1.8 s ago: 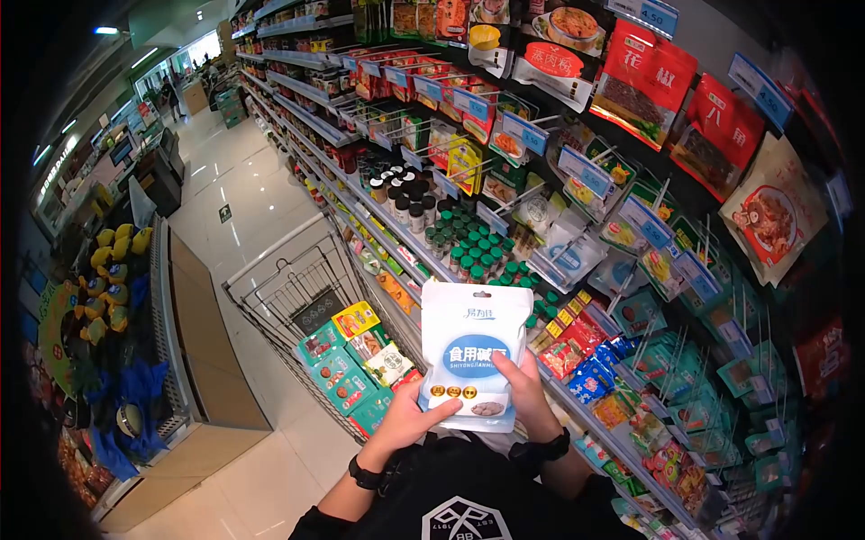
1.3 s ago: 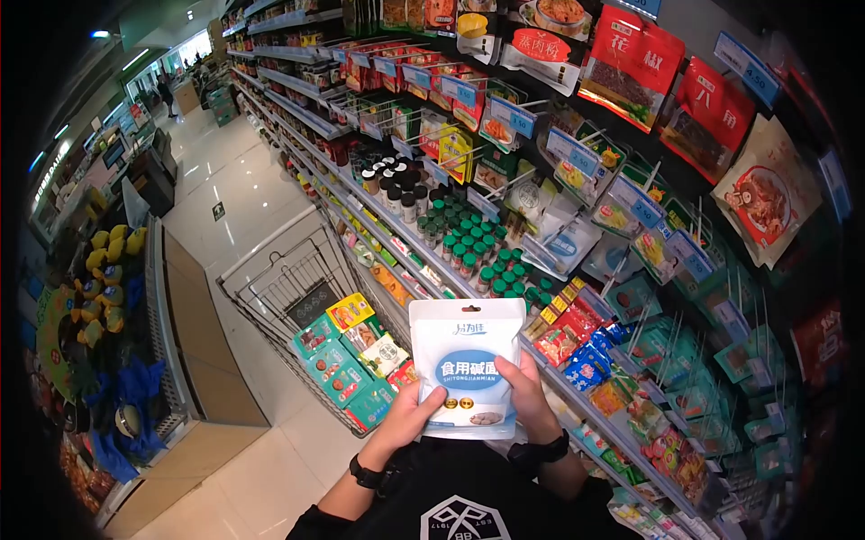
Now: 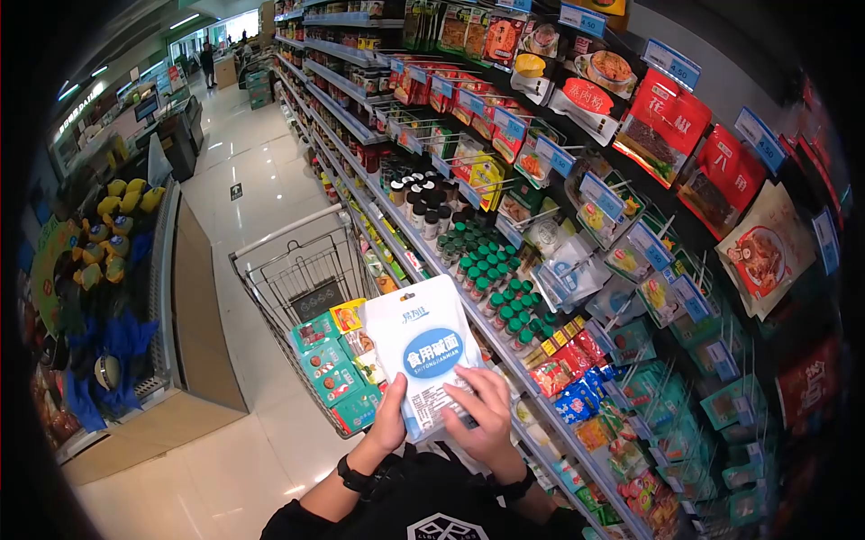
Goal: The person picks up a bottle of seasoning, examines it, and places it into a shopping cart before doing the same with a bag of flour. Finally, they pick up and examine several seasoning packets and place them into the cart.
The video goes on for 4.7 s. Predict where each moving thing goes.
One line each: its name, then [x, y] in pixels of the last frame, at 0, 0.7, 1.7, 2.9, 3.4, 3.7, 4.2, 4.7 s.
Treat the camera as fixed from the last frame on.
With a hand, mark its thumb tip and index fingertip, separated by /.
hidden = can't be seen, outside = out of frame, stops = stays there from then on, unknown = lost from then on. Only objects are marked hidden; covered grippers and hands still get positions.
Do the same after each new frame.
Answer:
white and blue bag of edible soda powder: [427, 356] [429, 374] [440, 357] [497, 356] [536, 340] [547, 326] [543, 309] [556, 303]
left hand: [400, 375]/[425, 365] [393, 373]/[418, 368] [425, 408]/[410, 365] [494, 352]/[492, 341] [558, 314]/[556, 275] [569, 313]/[578, 282] [570, 315]/[575, 285] [567, 320]/[574, 282]
right hand: [447, 413]/[450, 383] [468, 385]/[457, 381] [463, 395]/[465, 371] [515, 368]/[507, 351] [543, 356]/[545, 355] [551, 340]/[553, 337] [548, 325]/[547, 322] [559, 307]/[559, 308]

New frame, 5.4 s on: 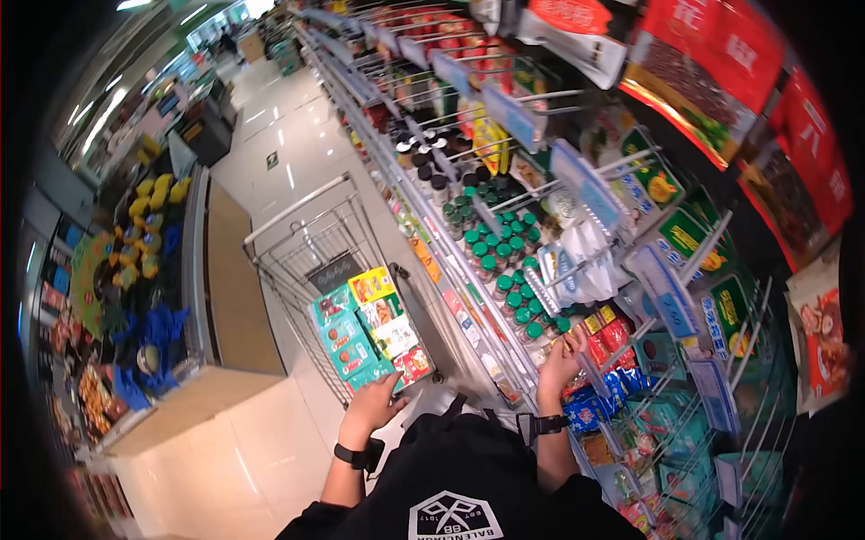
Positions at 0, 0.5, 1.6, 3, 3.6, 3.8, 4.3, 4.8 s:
teal white pepper packet: [370, 377] [370, 377] [370, 377] [352, 362] [424, 531] outside outside outside
teal white pepper packet: hidden hidden hidden hidden [471, 539] outside outside outside
left hand: [408, 401]/[400, 372] [393, 420]/[382, 397] [381, 390]/[373, 380] [344, 378]/[343, 377] [398, 523]/[406, 515] [387, 533]/[395, 522] outside outside
right hand: [560, 339]/[573, 329] [517, 354]/[519, 347] [467, 379]/[470, 372] [461, 487]/[468, 481] outside outside outside outside

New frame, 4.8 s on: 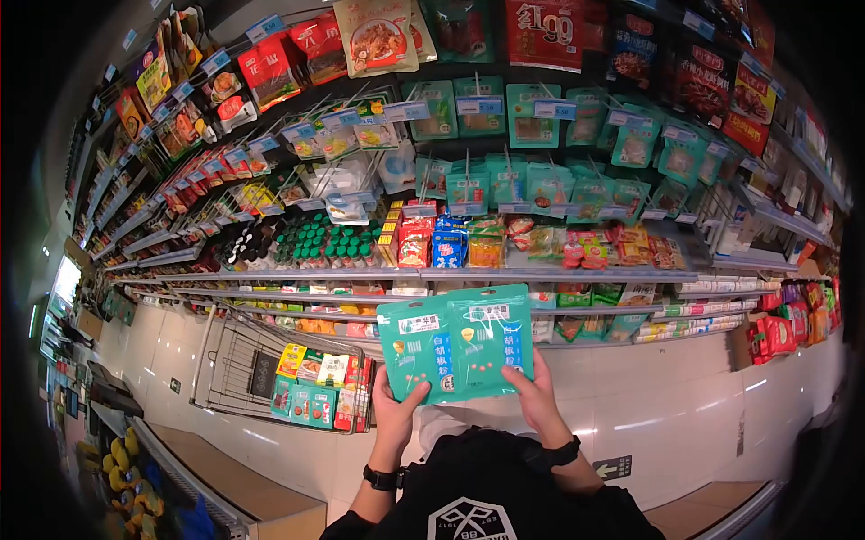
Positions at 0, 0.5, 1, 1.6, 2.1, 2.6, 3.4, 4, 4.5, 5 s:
teal white pepper packet: [416, 351] [426, 351] [430, 350] [410, 352] [341, 375] [332, 383] [342, 378] [409, 362] [475, 326] [473, 257]
teal white pepper packet: [489, 340] [500, 339] [487, 342] [409, 348] [403, 345] [405, 352] [436, 342] [515, 348] [555, 295] [552, 256]
left hand: [426, 385]/[405, 364] [424, 377]/[409, 361] [413, 363]/[416, 352] [413, 377]/[403, 342] [317, 403]/[357, 365] [294, 405]/[347, 368] [325, 392]/[365, 365] [404, 382]/[408, 358] [456, 318]/[467, 315] [485, 243]/[490, 256]
right hand: [506, 368]/[512, 342] [527, 359]/[522, 344] [506, 357]/[500, 336] [416, 382]/[417, 338] [452, 352]/[398, 343] [469, 345]/[395, 346] [479, 343]/[423, 347] [522, 344]/[509, 318] [572, 310]/[571, 300] [566, 269]/[566, 260]

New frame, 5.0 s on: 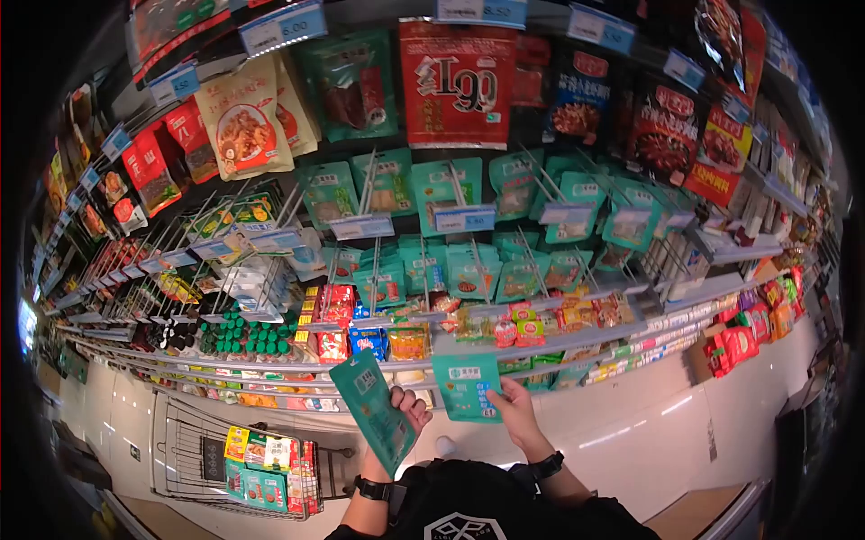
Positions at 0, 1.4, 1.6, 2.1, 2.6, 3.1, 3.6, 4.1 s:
teal white pepper packet: [374, 410] [386, 346] [388, 342] [394, 350] [417, 371] [431, 357] [436, 331] [429, 324]
teal white pepper packet: [469, 387] [435, 321] [432, 321] [429, 300] [418, 273] stops
left hand: [386, 395]/[393, 407] [394, 338]/[411, 347] [397, 333]/[410, 344] [408, 344]/[411, 356] [411, 338]/[420, 356] [410, 349]/[413, 354] [420, 337]/[411, 324] [408, 343]/[409, 345]
right hand: [489, 393]/[488, 380] [452, 324]/[451, 320] [451, 322]/[451, 317] [448, 315]/[449, 309] [456, 318]/[454, 308] [445, 351]/[438, 338] [452, 324]/[453, 319] [447, 307]/[448, 305]

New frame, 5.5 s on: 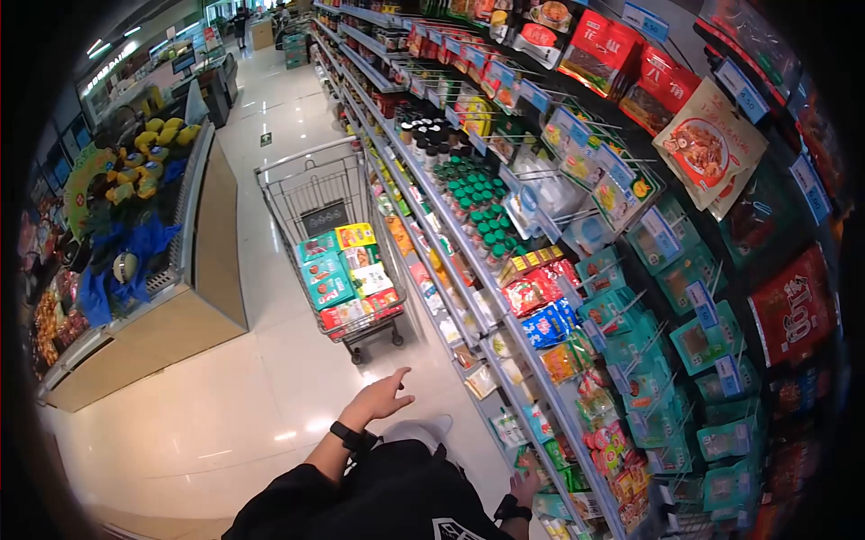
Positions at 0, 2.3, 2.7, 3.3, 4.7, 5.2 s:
teal marinade packet with red label: [331, 290] [331, 290] [331, 290] [331, 290] [331, 290] [377, 393]
metal shopping cart: [330, 240] hidden [342, 268] [329, 307] [357, 349] [357, 349]

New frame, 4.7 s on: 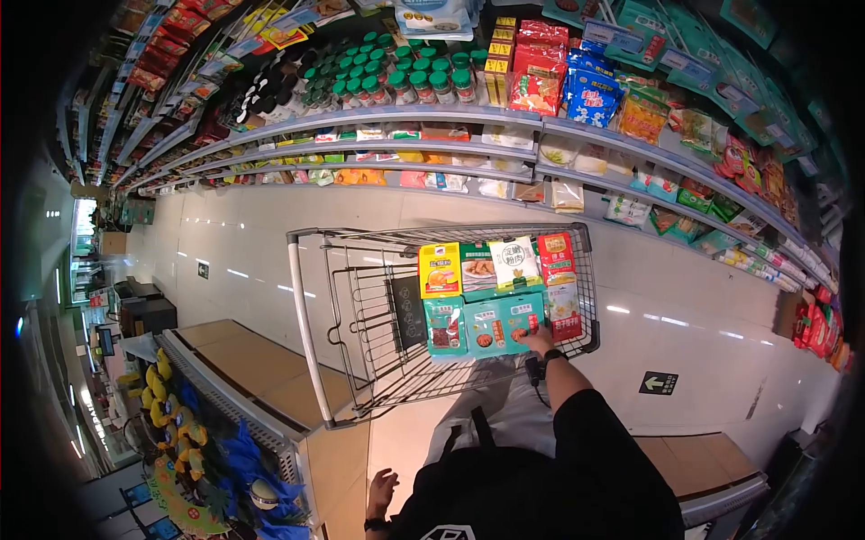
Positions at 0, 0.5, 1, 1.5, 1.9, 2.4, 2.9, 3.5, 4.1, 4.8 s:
teal marinade packet with red label: [523, 321] [517, 316] [448, 362] [451, 404] [509, 466] [621, 505] [665, 527] [746, 488] [778, 425] [798, 424]
left hand: [396, 474]/[391, 469] [407, 454]/[402, 443] [412, 410]/[413, 398] [438, 422]/[446, 407] [499, 466]/[502, 450] [583, 523]/[581, 507] outside/[633, 529] [705, 531]/[732, 492] [766, 433]/[765, 419] [786, 432]/[785, 419]
right hand: [517, 341]/[534, 328] [527, 321]/[534, 320] [477, 360]/[483, 357] [471, 419]/[467, 401] [524, 485]/[521, 467] [630, 518]/[626, 504] [660, 539]/[663, 528] [717, 509]/[731, 489] [775, 439]/[782, 422] [796, 442]/[796, 428]

